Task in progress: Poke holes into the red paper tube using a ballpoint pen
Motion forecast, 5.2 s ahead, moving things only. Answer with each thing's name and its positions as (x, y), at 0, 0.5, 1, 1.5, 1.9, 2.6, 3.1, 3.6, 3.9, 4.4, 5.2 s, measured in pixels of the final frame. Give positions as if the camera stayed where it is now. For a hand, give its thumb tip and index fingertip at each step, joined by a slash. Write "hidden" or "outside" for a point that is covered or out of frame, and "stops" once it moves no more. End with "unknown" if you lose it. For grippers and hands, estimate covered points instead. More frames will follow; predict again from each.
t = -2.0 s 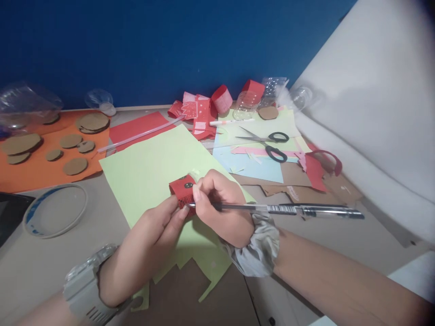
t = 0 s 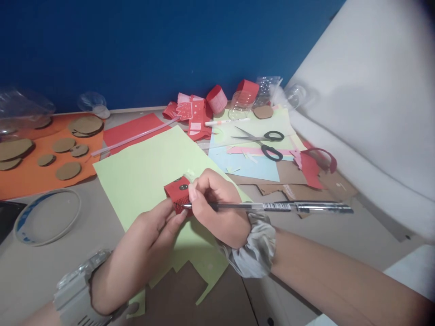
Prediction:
red paper tube with black markings: (177, 193) (178, 193) (181, 194) (182, 197) (183, 197) (183, 198) stops
clear ballpoint pen: (268, 206) (268, 204) (273, 215) (274, 217) (276, 219) (271, 212) (274, 216) (279, 228) (279, 225) (277, 223) (284, 221)
left hand: (188, 207)/(192, 212) (188, 207)/(189, 217) (186, 206)/(189, 217) (184, 206)/(199, 197) (184, 204)/(189, 214) (191, 212)/(196, 198) (189, 209)/(201, 194) (187, 208)/(196, 195) (185, 208)/(196, 197) (185, 207)/(197, 202) (189, 210)/(194, 206)
right hand: (183, 196)/(207, 204) (183, 200)/(209, 204) (190, 197)/(211, 209) (194, 193)/(209, 206) (187, 195)/(206, 209) (190, 191)/(205, 204) (193, 191)/(209, 207) (186, 199)/(205, 210) (186, 200)/(206, 210) (186, 199)/(205, 208) (190, 200)/(209, 209)

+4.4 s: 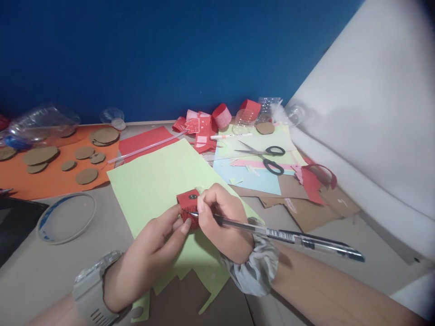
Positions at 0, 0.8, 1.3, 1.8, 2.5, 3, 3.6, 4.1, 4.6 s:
clear ballpoint pen: (277, 235) (283, 233) (278, 231) (275, 227) (275, 224) (275, 224) (276, 226) (276, 260) (287, 223)
left hand: (192, 216)/(202, 211) (196, 218)/(199, 215) (193, 218)/(196, 224) (193, 218)/(197, 219) (194, 218)/(198, 219) (194, 217)/(199, 220) (193, 219)/(196, 226) (192, 217)/(194, 220) (190, 223)/(188, 234)

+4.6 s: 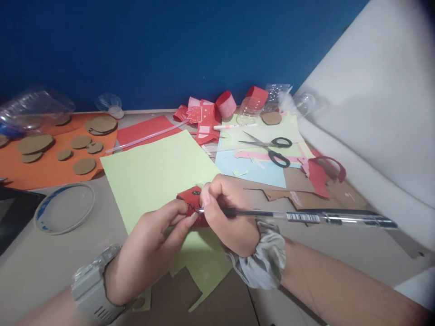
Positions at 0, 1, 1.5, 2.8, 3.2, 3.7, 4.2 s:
clear ballpoint pen: (297, 216) (290, 212) (289, 211) (286, 205) (281, 203) (278, 200) (275, 199)
left hand: (192, 215)/(190, 227) (191, 214)/(188, 226) (193, 213)/(190, 223) (195, 214)/(194, 221) (194, 213)/(193, 223) (194, 213)/(190, 225) (195, 214)/(197, 221)
right hand: (199, 194)/(214, 211) (198, 193)/(211, 209) (200, 190)/(213, 207) (200, 190)/(214, 206) (200, 186)/(213, 205) stops

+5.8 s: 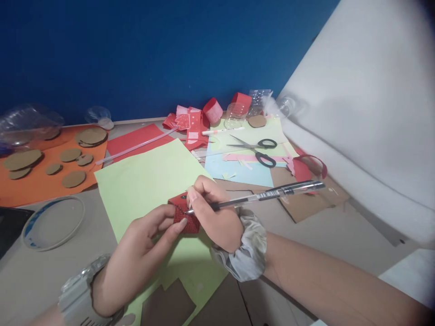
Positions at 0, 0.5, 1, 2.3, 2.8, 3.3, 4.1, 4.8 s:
left hand: (184, 218)/(182, 228) (182, 218)/(178, 232) (183, 217)/(183, 225) (187, 220)/(185, 221) stops
right hand: (182, 199)/(204, 209) (187, 190)/(204, 208) (190, 189)/(206, 209) (180, 199)/(204, 211) (187, 190)/(205, 210) stops

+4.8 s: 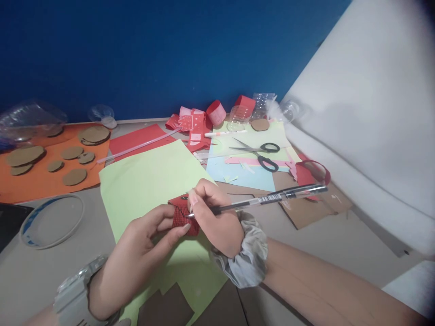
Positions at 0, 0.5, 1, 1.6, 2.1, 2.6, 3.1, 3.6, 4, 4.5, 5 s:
left hand: (189, 223)/(188, 225) (188, 226)/(184, 229) (187, 226)/(185, 233) (190, 223)/(187, 225) (188, 222)/(186, 224) (186, 221)/(185, 232) stops

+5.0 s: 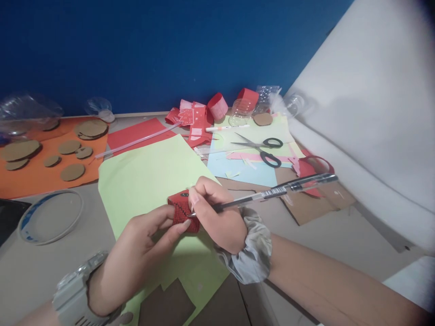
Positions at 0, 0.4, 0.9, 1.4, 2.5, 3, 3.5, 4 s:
clear ballpoint pen: (264, 195) (266, 195) (266, 195) (267, 195) (272, 201) (269, 199) (268, 196) (269, 194)
left hand: (187, 219)/(184, 229) (187, 218)/(184, 229) (187, 220)/(185, 230) (186, 220)/(185, 229) (193, 225)/(194, 221) (193, 224)/(194, 223) stops

